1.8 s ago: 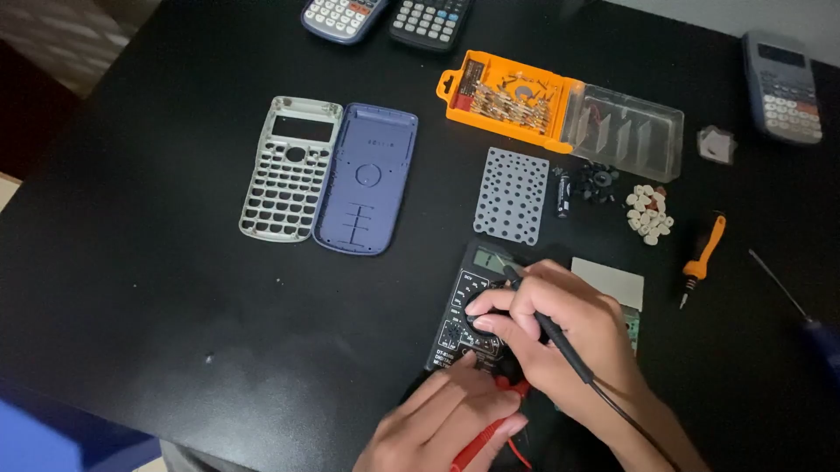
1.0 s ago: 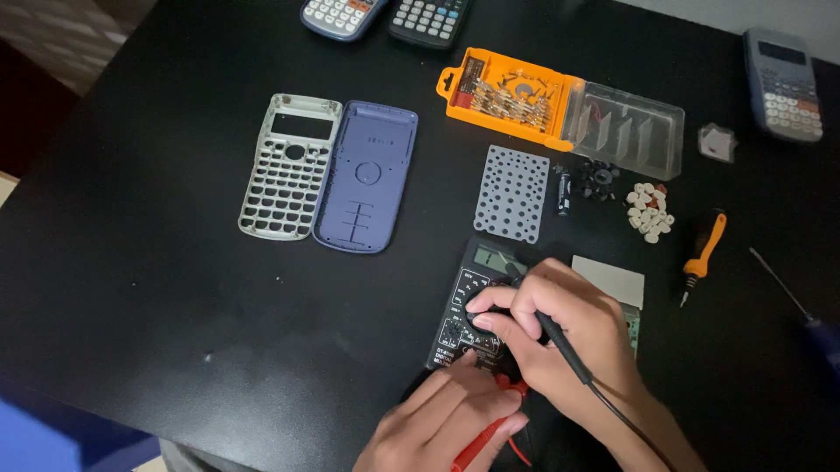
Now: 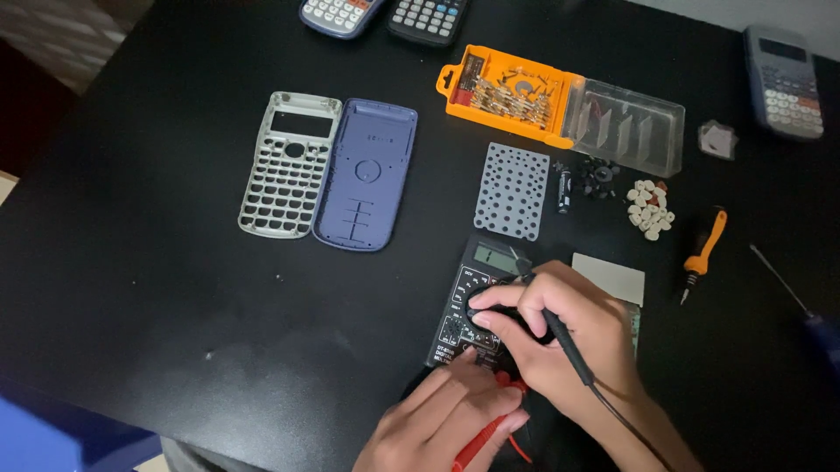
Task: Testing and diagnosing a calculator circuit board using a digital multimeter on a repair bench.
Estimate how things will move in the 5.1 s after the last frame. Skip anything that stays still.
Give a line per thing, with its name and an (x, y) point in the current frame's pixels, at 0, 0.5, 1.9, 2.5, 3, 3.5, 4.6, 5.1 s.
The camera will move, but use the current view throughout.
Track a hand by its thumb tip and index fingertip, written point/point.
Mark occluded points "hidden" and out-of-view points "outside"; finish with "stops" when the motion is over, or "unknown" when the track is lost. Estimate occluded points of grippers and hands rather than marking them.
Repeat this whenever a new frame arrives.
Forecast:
red multimeter probe: (484, 434) (511, 407) (562, 368) (556, 369) (560, 369) stops
black multimeter probe: (560, 332) hidden (702, 387) stops
left hand: (519, 409)/(519, 404) (537, 401)/(536, 391) (584, 354)/(584, 348) (577, 356)/(570, 352) (580, 354)/(579, 351) stops
right hand: (479, 307)/(544, 338) outside/(716, 270) (642, 363)/(655, 350) (638, 363)/(644, 353) stops

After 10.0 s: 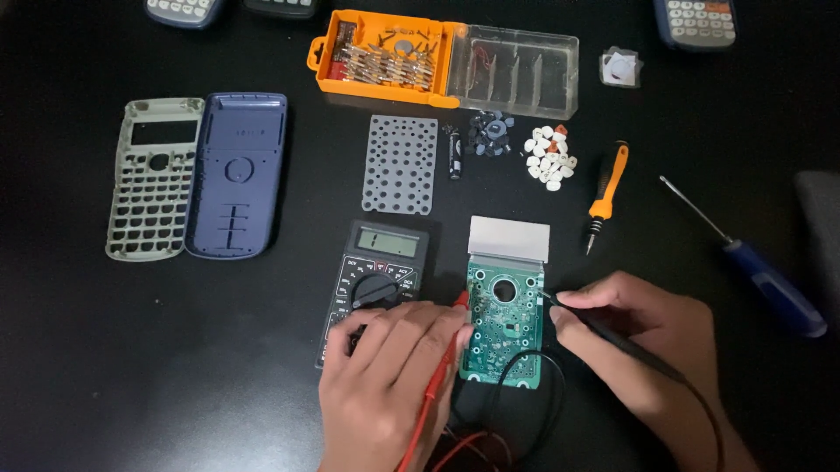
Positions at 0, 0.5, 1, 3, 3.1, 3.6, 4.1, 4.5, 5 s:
red multimeter probe: (446, 351) (448, 349) (448, 351) hidden hidden hidden hidden (299, 428) (316, 409)
black multimeter probe: (613, 337) (611, 335) (612, 337) (533, 395) (529, 395) (519, 403) hidden hidden hidden
right hand: (553, 322)/(553, 306) (551, 320)/(551, 303) (549, 320)/(548, 306) (491, 361)/(502, 357) (486, 367)/(497, 350) (483, 390)/(485, 356) (509, 421)/(461, 353) (448, 318)/(400, 285) (363, 318)/(359, 291)

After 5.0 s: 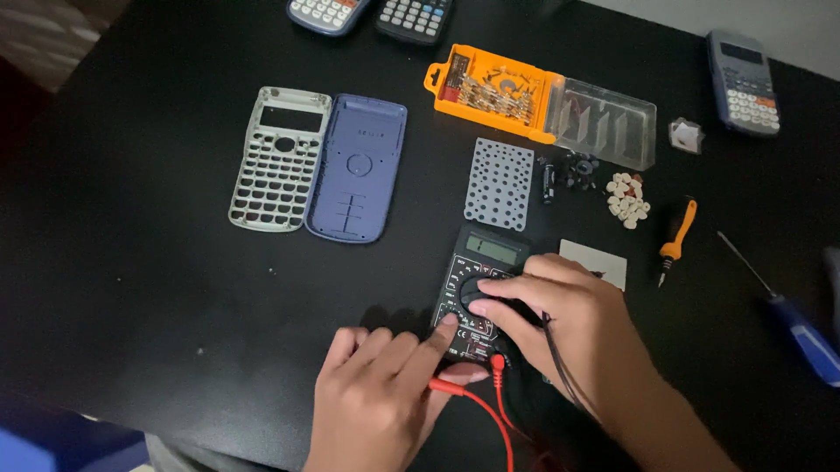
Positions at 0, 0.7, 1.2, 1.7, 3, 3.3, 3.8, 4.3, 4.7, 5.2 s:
red multimeter probe: (436, 383) (445, 400) (444, 401) (445, 400) (424, 375) (464, 433) (556, 338) (554, 344) (555, 350) (556, 352)
black multimeter probe: hidden hidden hidden hidden (776, 358) (712, 351) (653, 344) (695, 360) (687, 339) (709, 364)
black digital multimeter: (479, 294) (478, 296) (476, 294) (478, 294) (466, 279) stops
left hand: (477, 361)/(448, 327) (487, 366)/(453, 326) (484, 366)/(453, 327) (486, 368)/(453, 326) (465, 350)/(443, 305) (497, 408)/(501, 325) (590, 352)/(593, 343) (565, 347)/(588, 336) (571, 346)/(589, 337) (567, 353)/(584, 333)
right hand: (478, 308)/(480, 284) (473, 301)/(496, 309) (472, 297)/(505, 311) (470, 296)/(505, 309) (751, 424)/(745, 423) (764, 355)/(741, 360) (671, 368)/(652, 340) (665, 342)/(671, 341) (657, 314)/(664, 316) (651, 317)/(658, 320)

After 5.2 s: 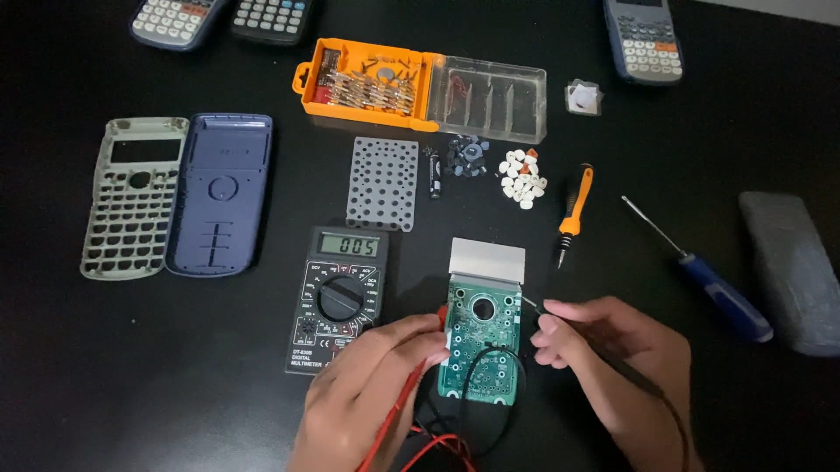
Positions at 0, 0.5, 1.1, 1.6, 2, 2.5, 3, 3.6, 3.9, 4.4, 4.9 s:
red multimeter probe: (419, 366) (421, 368) (422, 369) (421, 371) (421, 373) (424, 373) (437, 319) stops
black multimeter probe: (595, 347) (591, 362) (586, 361) (587, 362) (585, 362) (586, 363) (581, 348) stops
left hand: (434, 364)/(447, 341) (433, 361)/(447, 342) (442, 363)/(452, 338) (441, 359)/(451, 345) (446, 362)/(451, 343) (447, 361)/(453, 344) (453, 360)/(451, 349) (453, 361)/(454, 348) (453, 358)/(453, 347) (457, 353)/(456, 352) (451, 337)/(442, 359)
right hand: (536, 305)/(545, 307) (540, 334)/(549, 336) (531, 333)/(539, 335) (529, 333)/(538, 333) (529, 336)/(535, 332) (539, 325)/(547, 329) (534, 336)/(544, 338) (535, 337)/(545, 340) (544, 339)/(552, 341) (546, 335)/(549, 339) (540, 331)/(543, 335)

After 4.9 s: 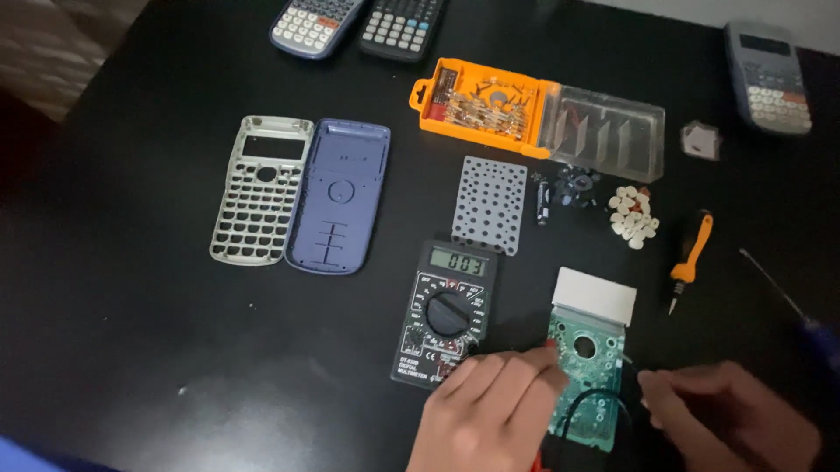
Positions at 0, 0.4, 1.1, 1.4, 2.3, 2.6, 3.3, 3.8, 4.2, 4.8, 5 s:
red multimeter probe: (550, 346) (550, 349) (554, 347) (556, 344) (554, 344) (559, 342) (556, 343) (560, 344) (557, 347) (514, 360) (451, 340)
black multimeter probe: (693, 404) (699, 407) (701, 417) (703, 418) (692, 405) (700, 417) (694, 417) (693, 416) (690, 414) (724, 374) (648, 380)
left hand: (564, 372)/(556, 393) (562, 362)/(555, 398) (576, 389)/(568, 386) (574, 391)/(572, 382) (573, 369)/(560, 391) (579, 379)/(570, 381) (574, 391)/(568, 377) (577, 381)/(573, 382) (578, 377)/(569, 384) (528, 400)/(534, 412) (454, 399)/(472, 369)
right hand: (639, 377)/(642, 382) (643, 382)/(646, 382) (643, 379)/(652, 375) (657, 372)/(663, 368) (634, 381)/(638, 369) (634, 376)/(641, 363) (633, 392)/(640, 373) (632, 397)/(635, 389) (630, 400)/(636, 380) (728, 355)/(664, 343) (593, 340)/(565, 344)

